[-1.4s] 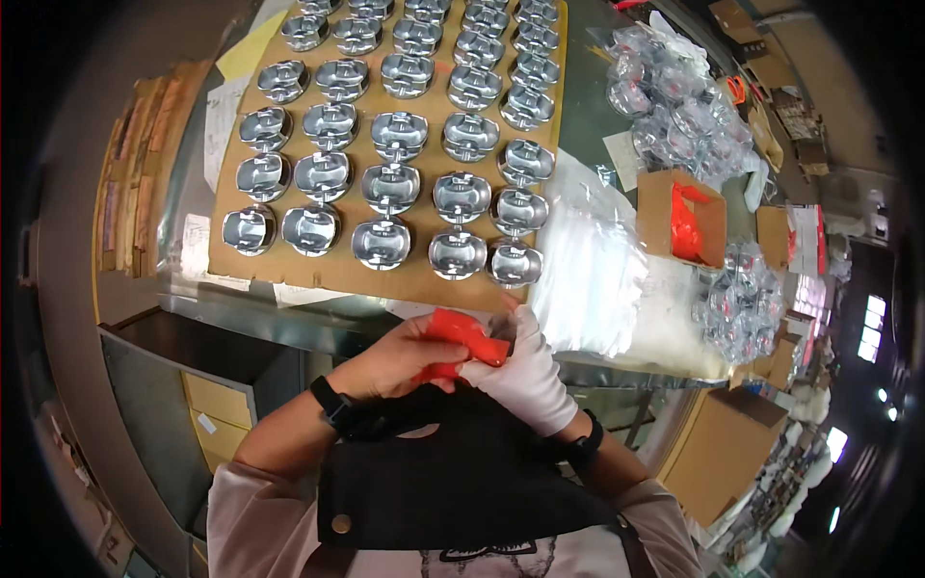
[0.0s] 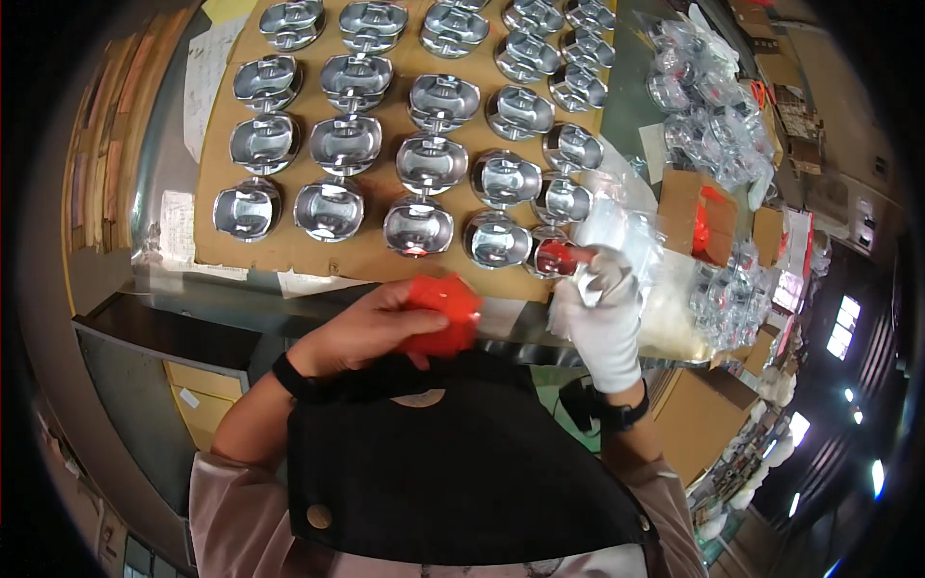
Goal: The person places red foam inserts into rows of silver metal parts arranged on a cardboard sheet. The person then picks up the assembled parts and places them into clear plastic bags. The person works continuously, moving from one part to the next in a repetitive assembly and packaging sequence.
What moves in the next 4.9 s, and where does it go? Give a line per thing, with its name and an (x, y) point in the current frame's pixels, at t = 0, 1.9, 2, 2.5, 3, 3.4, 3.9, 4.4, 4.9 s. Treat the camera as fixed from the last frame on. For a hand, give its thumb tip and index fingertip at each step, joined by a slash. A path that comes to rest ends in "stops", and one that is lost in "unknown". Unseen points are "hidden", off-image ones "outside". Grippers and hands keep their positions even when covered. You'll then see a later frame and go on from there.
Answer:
stack of red packets: (442, 314) (377, 328) (381, 331) (374, 312) (366, 302) (373, 314) (329, 330) (340, 311) (314, 307)
small red packet: hidden hidden hidden hidden (449, 155) (431, 164) stops
left hand: (447, 318)/(462, 299) (390, 332)/(397, 305) (389, 338)/(401, 305) (384, 301)/(394, 297) (376, 306)/(383, 277) (381, 310)/(387, 298) (335, 340)/(334, 304) (336, 312)/(349, 293) (319, 296)/(325, 285)
right hand: (560, 281)/(571, 254) (438, 230)/(432, 216) (445, 259)/(444, 237) (413, 308)/(413, 286) (464, 160)/(461, 138) (401, 303)/(402, 269) (356, 209)/(357, 201) (345, 248)/(347, 221) (356, 224)/(363, 214)

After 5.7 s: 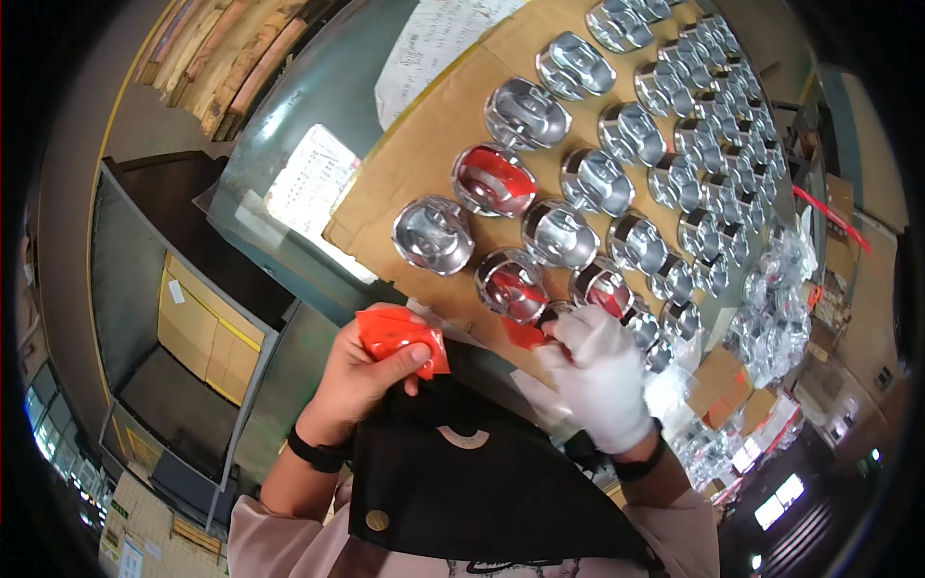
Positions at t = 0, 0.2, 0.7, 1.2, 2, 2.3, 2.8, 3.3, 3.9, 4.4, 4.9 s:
stack of red packets: (400, 337) (402, 336) (371, 343) (444, 332) (485, 280) (511, 219) (475, 207) (581, 284) (547, 265) (596, 357) (565, 364)
small red packet: (523, 334) (501, 308) (437, 237) (444, 219) stops
small red packet: hidden hidden hidden (525, 339) (504, 110) (548, 107) stops
left hand: (427, 346)/(420, 319) (425, 345)/(419, 318) (391, 348)/(388, 324) (478, 345)/(473, 326) (493, 296)/(509, 266) (523, 223)/(523, 202) (507, 210)/(502, 195) (589, 299)/(581, 294) (561, 264)/(565, 254) (605, 370)/(597, 366) (582, 382)/(583, 358)
right hand: (548, 352)/(556, 333) (529, 350)/(534, 334) (449, 256)/(458, 243) (501, 360)/(515, 324) (527, 132)/(536, 123) (586, 151)/(595, 136) (595, 78)/(604, 77) (600, 316)/(613, 283) (640, 18)/(647, 21) (630, 371)/(647, 345) (670, 293)/(676, 295)

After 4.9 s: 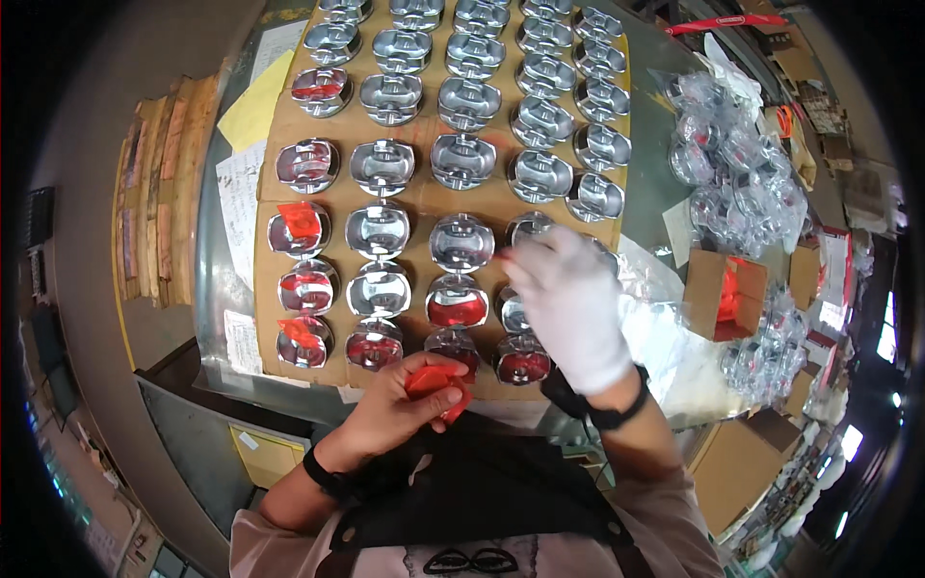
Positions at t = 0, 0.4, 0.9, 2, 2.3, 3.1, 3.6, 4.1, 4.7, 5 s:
stack of red packets: (438, 389) (450, 395) (441, 372) (479, 367) (480, 378) (466, 379) (476, 372) (506, 361) hidden hidden
small red packet: (504, 256) (464, 244) stops
small red packet: hidden hidden hidden hidden hidden hidden hidden (552, 355) (595, 266) (595, 266)
small red packet: hidden hidden hidden hidden hidden hidden hidden hidden (544, 323) (611, 212)
left hand: (459, 398)/(464, 374) (469, 396)/(467, 380) (446, 374)/(454, 338) (497, 381)/(503, 362) (485, 379)/(495, 366) (477, 379)/(491, 356) (500, 384)/(501, 373) (528, 361)/(531, 352) (557, 330)/(552, 273) (552, 328)/(551, 292)
right hand: (520, 267)/(526, 265) (491, 373)/(498, 335) (485, 151)/(488, 141) (566, 249)/(572, 248) (534, 357)/(543, 333) (529, 342)/(532, 329) (607, 328)/(612, 334) (574, 353)/(580, 347) (569, 343)/(570, 325) (623, 226)/(627, 228)

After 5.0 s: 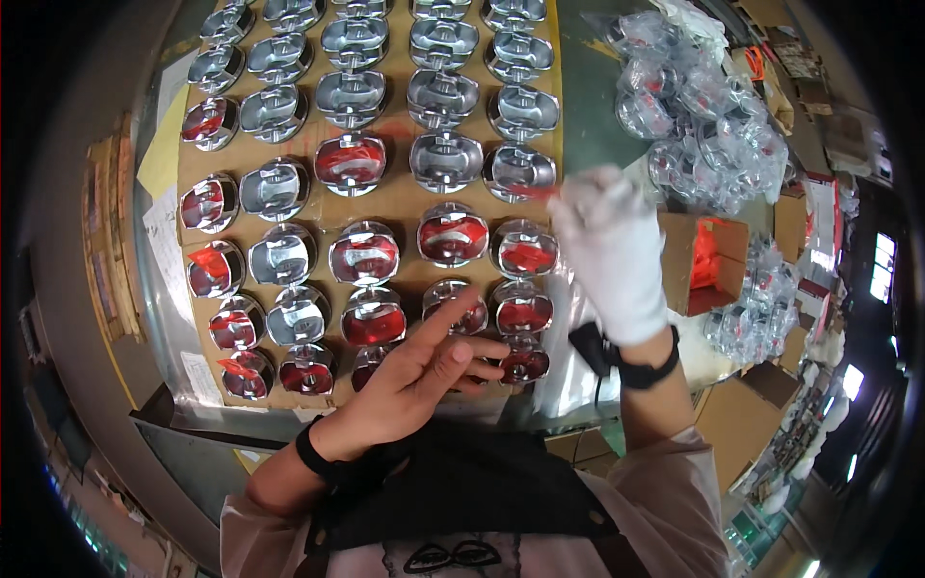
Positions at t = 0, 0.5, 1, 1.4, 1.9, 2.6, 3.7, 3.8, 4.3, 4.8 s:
bunch of red packets: hidden hidden hidden (682, 248) (715, 252) (743, 269) (678, 286) (675, 286) (549, 284) (345, 267)
left hand: (466, 348)/(473, 297) (445, 399)/(460, 370) (540, 443)/(548, 416) (627, 398)/(626, 373) (718, 220)/(711, 217) (709, 257)/(699, 227) (684, 266)/(694, 257) (670, 267)/(685, 259) (503, 249)/(547, 243) (284, 234)/(337, 210)
right hand: (555, 207)/(561, 209) (738, 329)/(733, 315) (667, 249)/(666, 220) (692, 241)/(694, 227) (734, 249)/(726, 236) (743, 271)/(749, 255) (664, 276)/(724, 225) (655, 276)/(720, 223) (625, 253)/(591, 223) (558, 111)/(560, 102)

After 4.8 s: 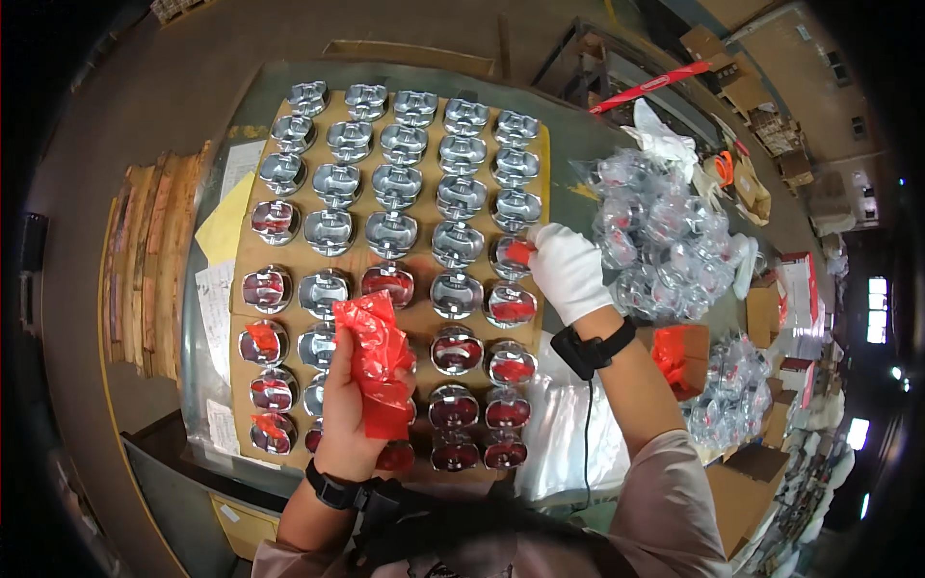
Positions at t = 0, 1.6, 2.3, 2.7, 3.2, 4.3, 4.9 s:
bunch of red packets: (379, 361) (386, 338) (365, 338) (350, 349) (324, 321) (308, 331) (315, 331)
small red packet: hidden hidden (407, 299) (337, 176) stops
left hand: (337, 330)/(376, 320) (368, 334)/(379, 314) (363, 327)/(377, 312) (351, 345)/(361, 325) (329, 318)/(333, 297) (301, 322)/(312, 304) (311, 328)/(322, 309)
right hand: (538, 250)/(540, 243) (453, 268)/(462, 246) (426, 300)/(428, 291) (353, 170)/(358, 163) (358, 310)/(352, 272) (282, 160)/(283, 160) (275, 227)/(292, 213)

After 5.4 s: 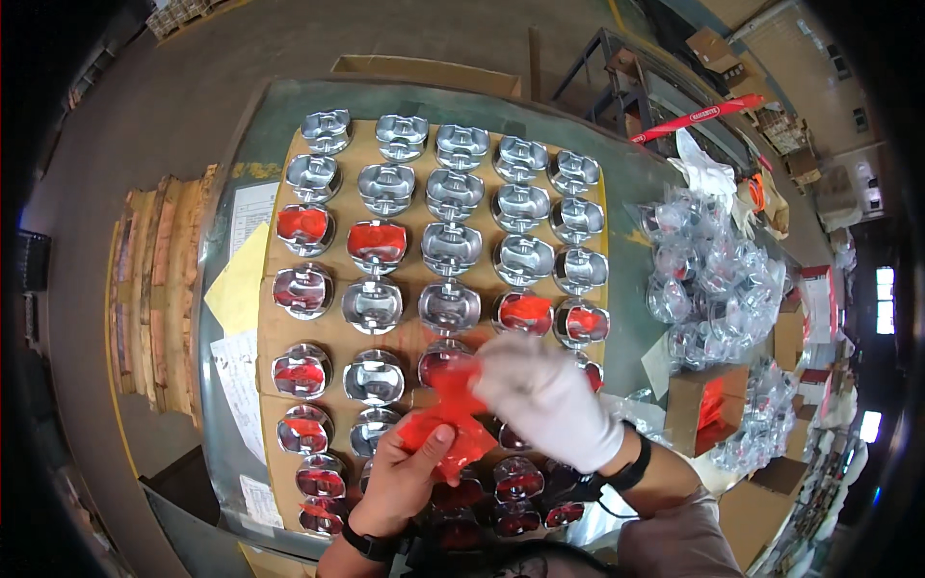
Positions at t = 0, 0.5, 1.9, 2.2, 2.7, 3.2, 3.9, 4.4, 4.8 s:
bunch of red packets: (445, 438) (438, 434) (455, 430) (456, 427) (463, 425) (429, 423) (415, 423) (406, 436) (448, 482)
small red packet: (457, 384) (441, 246) (451, 243) stops
small red packet: hidden hidden (637, 230) (622, 232) (478, 128) (462, 147) stops
left hand: (446, 429)/(459, 417) (434, 420)/(448, 410) (469, 439)/(467, 412) (466, 431)/(472, 415) (470, 429)/(479, 408) (447, 425)/(448, 402) (417, 418)/(432, 399) (412, 426)/(422, 416) (459, 484)/(463, 456)
right hand: (483, 378)/(478, 366) (457, 228)/(459, 223) (641, 242)/(639, 236) (628, 244)/(627, 236) (500, 131)/(505, 124) (453, 381)/(449, 342) (414, 116)/(417, 106) (416, 344)/(411, 294) (469, 520)/(457, 469)

